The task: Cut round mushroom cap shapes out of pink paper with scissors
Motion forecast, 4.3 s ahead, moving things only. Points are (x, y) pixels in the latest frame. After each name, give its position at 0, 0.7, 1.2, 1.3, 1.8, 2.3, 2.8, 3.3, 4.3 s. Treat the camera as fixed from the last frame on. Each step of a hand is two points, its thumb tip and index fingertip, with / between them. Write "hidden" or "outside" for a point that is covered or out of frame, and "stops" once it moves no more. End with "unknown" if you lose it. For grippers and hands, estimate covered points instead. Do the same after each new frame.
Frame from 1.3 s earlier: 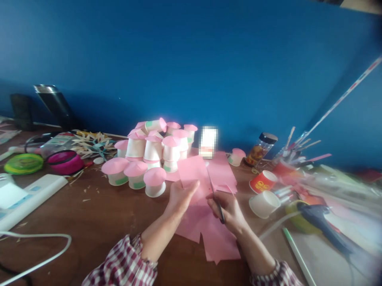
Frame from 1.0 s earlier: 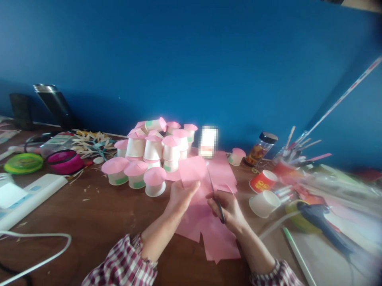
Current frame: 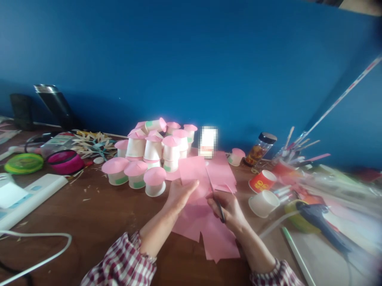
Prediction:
left hand: (199, 180)/(199, 179) (201, 181)/(201, 180) (200, 181)/(200, 180) (199, 180)/(199, 180) (213, 188)/(213, 196) (202, 183)/(203, 188) (204, 186)/(203, 188) (204, 185)/(202, 192) (205, 185)/(204, 190)
right hand: (207, 201)/(207, 203) (208, 201)/(207, 202) (208, 200)/(207, 203) (208, 200)/(208, 204) (205, 199)/(206, 200) stops

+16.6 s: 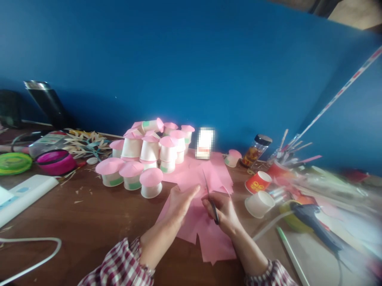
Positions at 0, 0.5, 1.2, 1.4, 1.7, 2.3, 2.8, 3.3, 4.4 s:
black-handled scissors: (209, 197) (209, 196) (210, 197) (209, 196) (211, 196) (213, 200) (221, 190) (219, 191) (214, 201)
piece of pink paper: (196, 178) (195, 178) (195, 179) (194, 179) (193, 179) (193, 181) (192, 180) (193, 182) (205, 184)
left hand: (202, 183)/(199, 185) (201, 183)/(199, 183) (201, 184)/(198, 185) (201, 183)/(198, 184) (203, 185)/(201, 184) (204, 186)/(201, 186) (203, 184)/(199, 182) (201, 185)/(200, 184) (207, 193)/(210, 200)
right hand: (203, 203)/(203, 205) (203, 203)/(202, 205) (203, 202)/(203, 204) (203, 200)/(204, 208) (204, 200)/(203, 203) (205, 198)/(211, 209) (213, 189)/(211, 193) (212, 191)/(209, 189) (209, 201)/(210, 205)

